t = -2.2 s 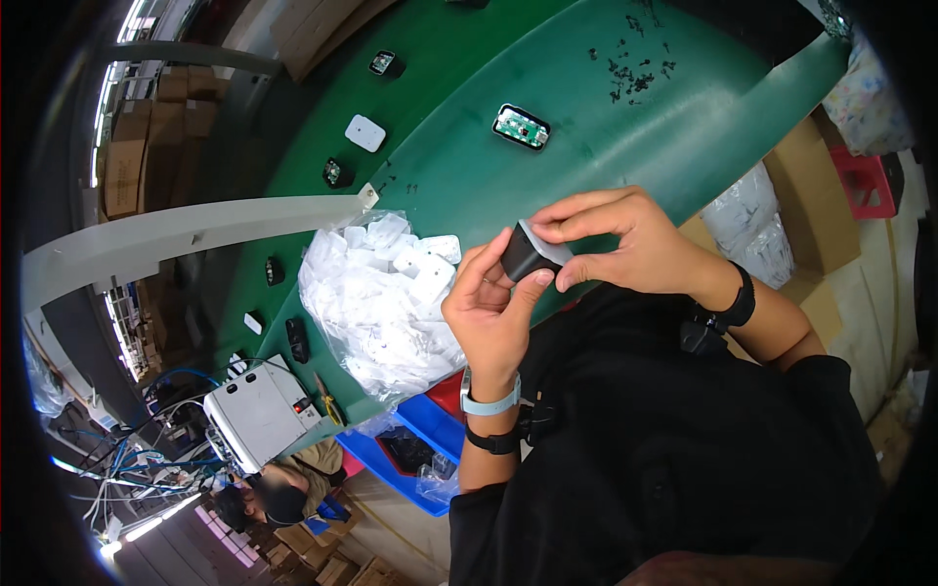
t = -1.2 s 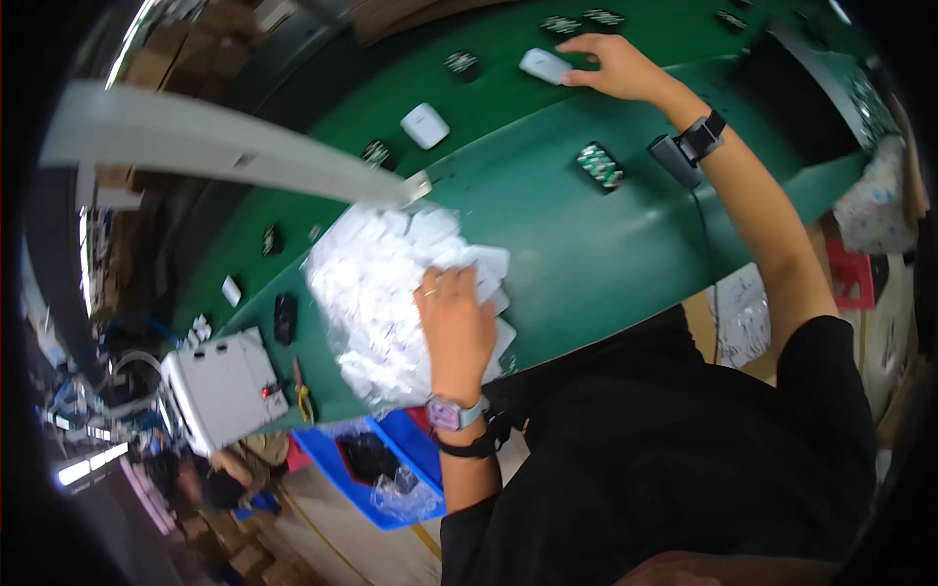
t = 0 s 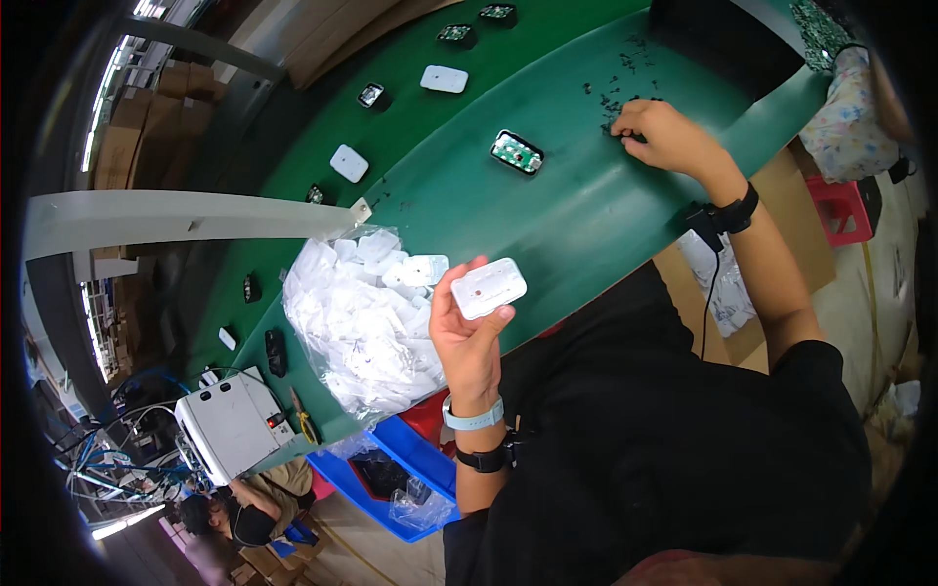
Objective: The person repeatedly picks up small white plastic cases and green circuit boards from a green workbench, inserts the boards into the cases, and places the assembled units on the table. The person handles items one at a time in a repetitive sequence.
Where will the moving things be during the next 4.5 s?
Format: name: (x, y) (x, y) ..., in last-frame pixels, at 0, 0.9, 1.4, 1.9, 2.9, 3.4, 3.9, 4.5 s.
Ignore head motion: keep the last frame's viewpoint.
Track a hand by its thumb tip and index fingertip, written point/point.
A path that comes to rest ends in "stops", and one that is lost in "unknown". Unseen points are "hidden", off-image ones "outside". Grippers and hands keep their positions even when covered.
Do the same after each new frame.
white plastic lid: (488, 287) (483, 294) (491, 300) (502, 298) (512, 329) (509, 302) (571, 256) (600, 160)
black case with circuit board: (516, 151) (516, 151) (516, 151) (516, 151) (516, 151) (516, 151) (516, 151) (541, 173)
small black button: hidden hidden hidden hidden hidden (509, 302) (571, 251) (597, 161)
left hand: (511, 310)/(463, 262) (500, 318)/(459, 276) (509, 320)/(467, 275) (519, 319)/(477, 269) (491, 332)/(506, 285) (491, 311)/(513, 296) (548, 260)/(563, 250) (539, 195)/(515, 143)
right hand: (632, 137)/(623, 129) (639, 131)/(636, 128) (640, 126)/(634, 124) (609, 186)/(607, 177) (526, 320)/(528, 305) (522, 291)/(498, 265) (583, 280)/(549, 228) (606, 197)/(590, 144)

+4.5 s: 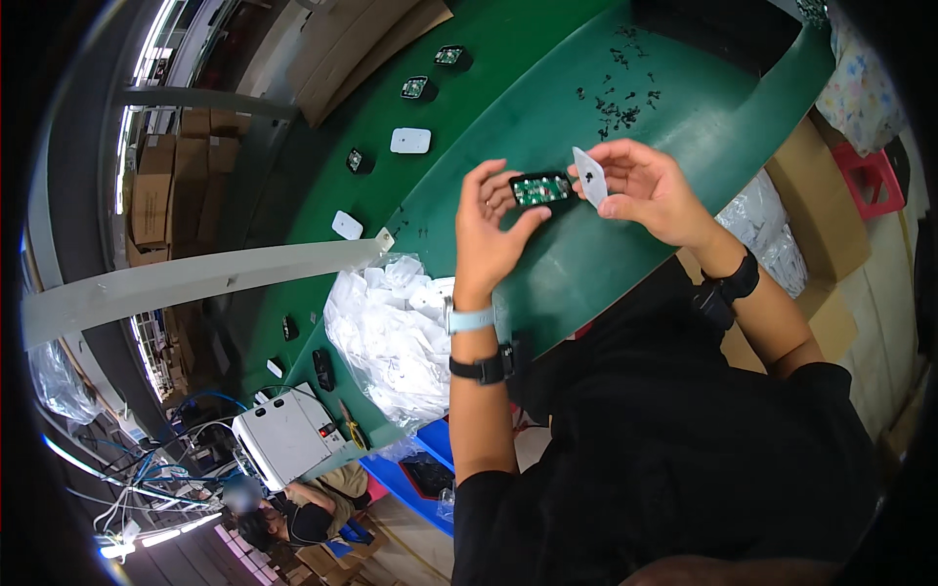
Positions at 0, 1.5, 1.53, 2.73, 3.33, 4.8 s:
white plastic lid: (589, 177) (506, 40) (506, 42) (474, 69) stops
white plastic lid: hidden hidden hidden (463, 323) (515, 311) (495, 314)
small black button: hidden hidden hidden hidden (531, 293) (497, 311)
left hand: (543, 211)/(513, 164) (448, 325)/(435, 312) (447, 329)/(434, 315) (474, 342)/(443, 314) (519, 335)/(485, 283) (495, 316)/(504, 299)
right hand: (601, 212)/(581, 159) (519, 50)/(523, 29) (519, 51)/(521, 28) (633, 87)/(633, 83) (550, 281)/(546, 276) (510, 332)/(471, 292)

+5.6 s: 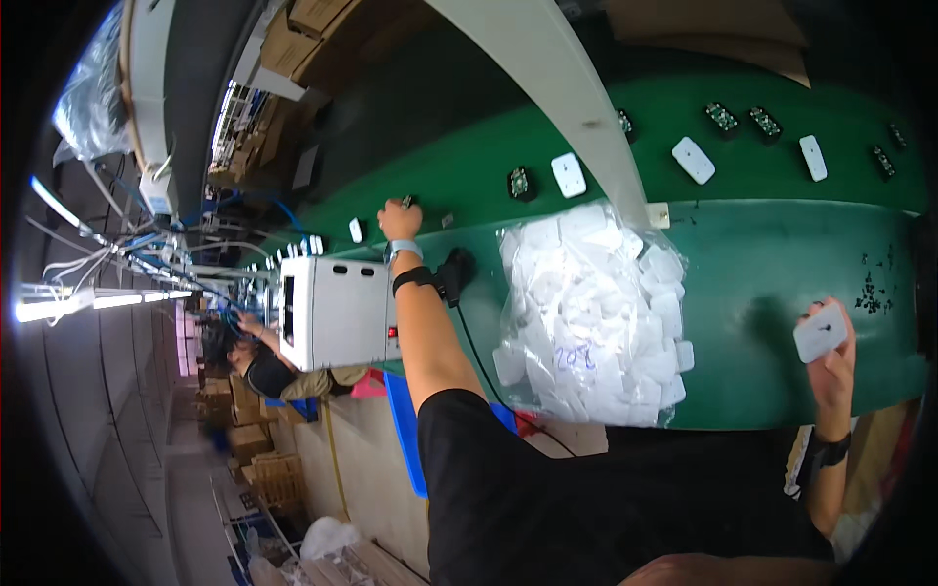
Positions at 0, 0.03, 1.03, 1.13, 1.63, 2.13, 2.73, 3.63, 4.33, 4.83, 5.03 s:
white plastic lid: (819, 333) (827, 334) (777, 412) (782, 430) (785, 441) (767, 373) (833, 160) (817, 162) stops
black case with circuit board: (406, 204) (412, 196) (693, 414) (741, 437) (788, 458) (767, 383) hidden hidden hidden hidden hidden
white plastic lid: hidden hidden hidden hidden hidden hidden hidden (698, 347) (769, 381) (776, 417) (778, 421)
small black button: (827, 327) (834, 331) (784, 410) (789, 430) hidden hidden hidden hidden hidden hidden hidden
left hand: (411, 199)/(400, 199) (414, 199)/(402, 198) (668, 414)/(676, 353) (722, 439)/(731, 380) (771, 465)/(787, 419) (751, 381)/(751, 345) (672, 348)/(671, 317) (694, 352)/(690, 340) (770, 359)/(790, 340) (773, 385)/(790, 377) (768, 417)/(784, 396)
right hand: (831, 358)/(823, 294) (836, 362)/(830, 300) (780, 444)/(788, 370) (778, 460)/(795, 393) (777, 490)/(806, 440) (771, 411)/(775, 387) (835, 177)/(846, 167) (889, 271)/(889, 266) (860, 339)/(863, 336) (790, 415)/(799, 414) (789, 418)/(800, 408)

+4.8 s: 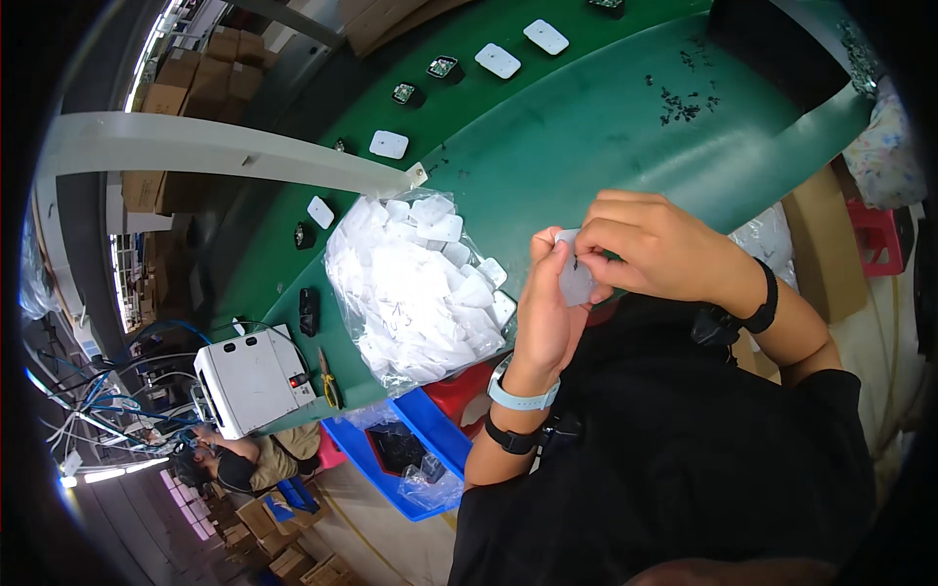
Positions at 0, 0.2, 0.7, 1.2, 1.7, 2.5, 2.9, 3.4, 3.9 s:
white plastic lid: (575, 268) (565, 278) (499, 325) (469, 251) (505, 196) (617, 243) (601, 226) (619, 18) (604, 14)
black case with circuit board: (303, 234) (303, 234) (303, 234) (303, 234) (273, 269) (574, 255) (572, 245) hidden hidden
small black button: (576, 261) (571, 263) (530, 297) (521, 225) (556, 191) hidden hidden hidden hidden
left hand: (552, 243)/(579, 226) (558, 272)/(573, 245) (525, 303)/(538, 280) (305, 258)/(301, 261) (277, 270)/(264, 273) (591, 279)/(578, 224) (587, 262)/(573, 217) (521, 240)/(508, 219) (454, 249)/(434, 230)
right hand: (597, 258)/(604, 250) (588, 260)/(586, 242) (542, 322)/(508, 265) (536, 257)/(503, 203) (571, 223)/(532, 172) (613, 292)/(595, 233) (606, 272)/(590, 232) (626, 42)/(635, 36) (641, 23)/(646, 8)

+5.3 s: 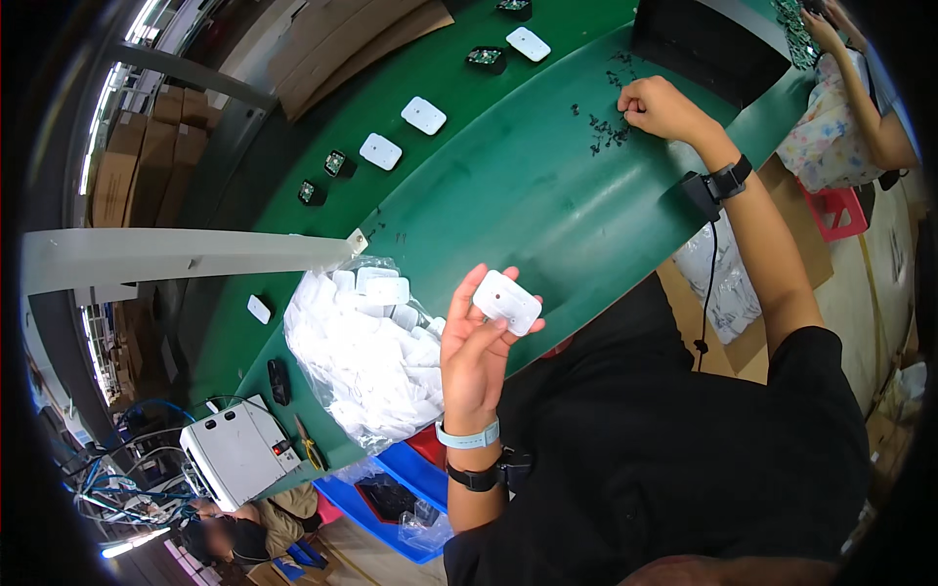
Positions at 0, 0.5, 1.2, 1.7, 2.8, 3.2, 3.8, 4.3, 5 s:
white plastic lid: (507, 302) (522, 299) (524, 305) (510, 304) (530, 251) (519, 248) (512, 295) (518, 274) (539, 41)
black case with circuit board: hidden hidden (257, 286) (257, 286) (267, 262) (225, 308) (488, 321) (520, 285) hidden
small black button: hidden (611, 187) (520, 307) (501, 308) (504, 245) (493, 240) hidden hidden hidden
left hand: (500, 322)/(482, 266) (522, 321)/(492, 272) (526, 326)/(499, 282) (494, 323)/(486, 295) (275, 266)/(253, 274) (238, 290)/(223, 292) (505, 336)/(476, 285) (524, 300)/(499, 258) (405, 328)/(391, 311)
right hand: (632, 114)/(630, 110) (617, 186)/(615, 177) (541, 305)/(541, 293) (510, 313)/(495, 293) (513, 269)/(483, 219) (516, 258)/(477, 212) (529, 333)/(495, 266) (547, 315)/(537, 280) (539, 54)/(547, 38)

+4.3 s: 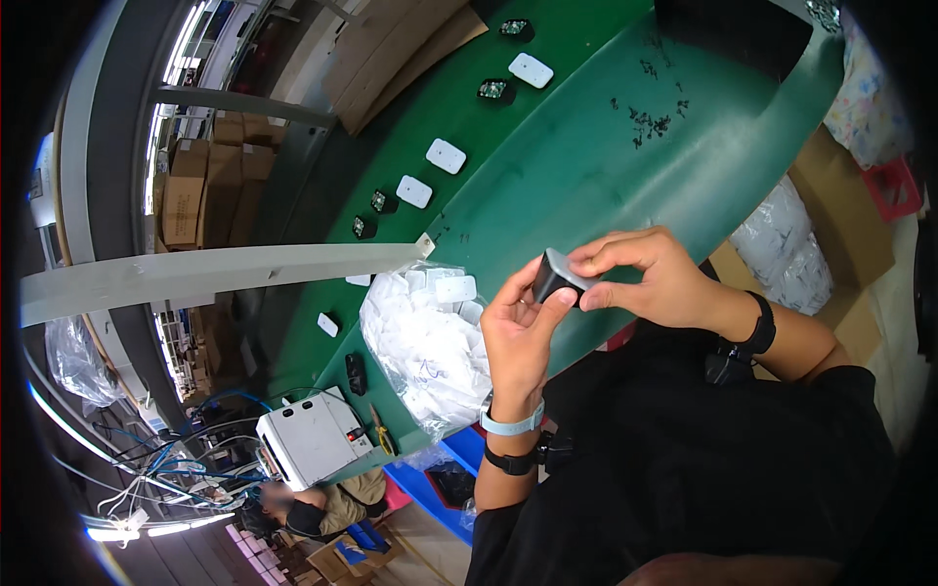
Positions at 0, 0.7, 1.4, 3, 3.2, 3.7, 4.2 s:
white plastic lid: (570, 270) (573, 37) (554, 51) stops
left hand: (569, 295)/(547, 257) (470, 323)/(457, 308) (459, 307)/(456, 286) (547, 324)/(526, 309) (549, 324)/(517, 299) (555, 325)/(525, 289) (542, 325)/(523, 294)
right hand: (589, 309)/(579, 276) (574, 51)/(578, 34) (659, 111)/(654, 106) (651, 141)/(651, 137) (650, 140)/(651, 136) (567, 299)/(564, 295) (554, 304)/(552, 296)

